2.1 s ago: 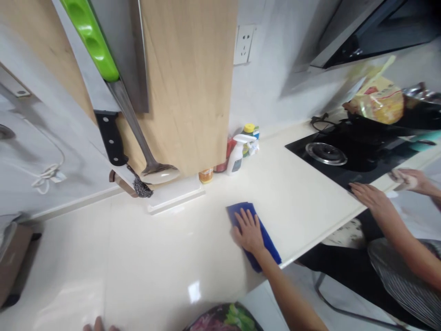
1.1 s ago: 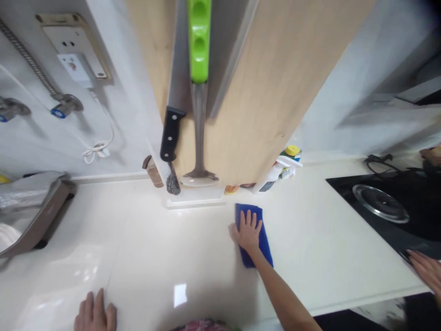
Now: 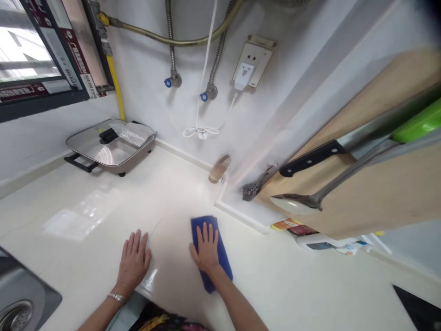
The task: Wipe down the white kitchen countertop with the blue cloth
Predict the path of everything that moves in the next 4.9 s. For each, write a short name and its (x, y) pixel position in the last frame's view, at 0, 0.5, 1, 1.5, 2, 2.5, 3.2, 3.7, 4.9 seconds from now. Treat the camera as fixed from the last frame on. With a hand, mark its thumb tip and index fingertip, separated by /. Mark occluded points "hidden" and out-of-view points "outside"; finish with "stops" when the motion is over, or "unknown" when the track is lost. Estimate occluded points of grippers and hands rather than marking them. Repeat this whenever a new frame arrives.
blue cloth: (210, 251) (202, 211) (203, 201) (200, 243) (241, 317) (217, 304) (129, 255) (123, 248) (95, 250)
left hand: (148, 251)/(147, 234) (147, 250)/(147, 232) (147, 250)/(147, 231) (147, 250)/(147, 233) (148, 250)/(147, 235) (131, 260)/(139, 248) outside outside outside
right hand: (191, 246)/(198, 227) (189, 202)/(197, 192) (194, 193)/(204, 186) (183, 244)/(184, 225) (223, 319)/(216, 294) (202, 311)/(191, 291) (110, 268)/(101, 252) (103, 259)/(96, 245) (71, 256)/(79, 235)

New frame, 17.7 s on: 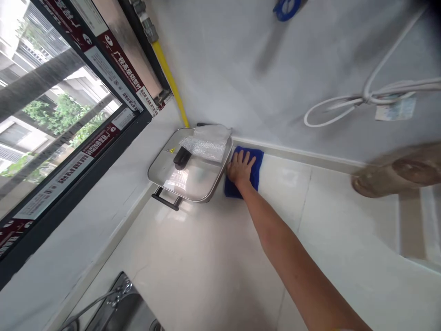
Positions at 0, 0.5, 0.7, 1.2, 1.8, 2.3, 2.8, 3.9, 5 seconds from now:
blue cloth: (244, 172) (231, 196) (228, 217) (266, 304) outside outside outside hidden outside
right hand: (231, 164)/(237, 154) (218, 188)/(223, 176) (212, 210)/(213, 195) (243, 301)/(226, 281) outside outside outside unknown

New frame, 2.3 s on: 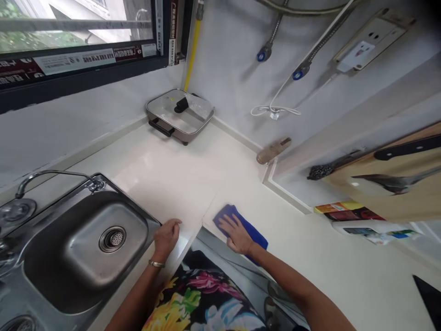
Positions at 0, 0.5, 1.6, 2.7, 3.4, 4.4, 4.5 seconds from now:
blue cloth: (240, 234) (217, 218) (321, 287) (294, 226) (253, 188) (250, 191) (251, 196)
left hand: (175, 226)/(180, 223) (174, 225)/(178, 222) (178, 220)/(179, 217) (204, 201)/(202, 201) (200, 202)/(199, 204) stops
right hand: (232, 241)/(219, 228) (206, 229)/(195, 217) (301, 284)/(292, 267) (286, 208)/(295, 206) (241, 176)/(244, 168) (244, 180)/(248, 173) (244, 185)/(247, 177)

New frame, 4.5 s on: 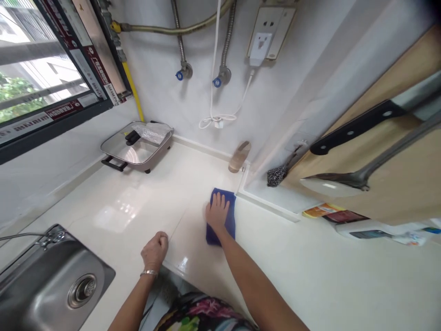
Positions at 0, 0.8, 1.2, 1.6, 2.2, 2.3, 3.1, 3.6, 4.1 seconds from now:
blue cloth: (221, 216) (231, 238) (225, 222) (226, 220) (225, 229) (224, 237) (228, 223) (295, 254) (326, 246)
right hand: (211, 205)/(215, 195) (223, 235)/(223, 219) (218, 222)/(221, 208) (218, 244)/(214, 233) (220, 250)/(213, 244) (221, 258)/(213, 251) (219, 222)/(219, 210) (284, 249)/(285, 236) (321, 236)/(328, 229)

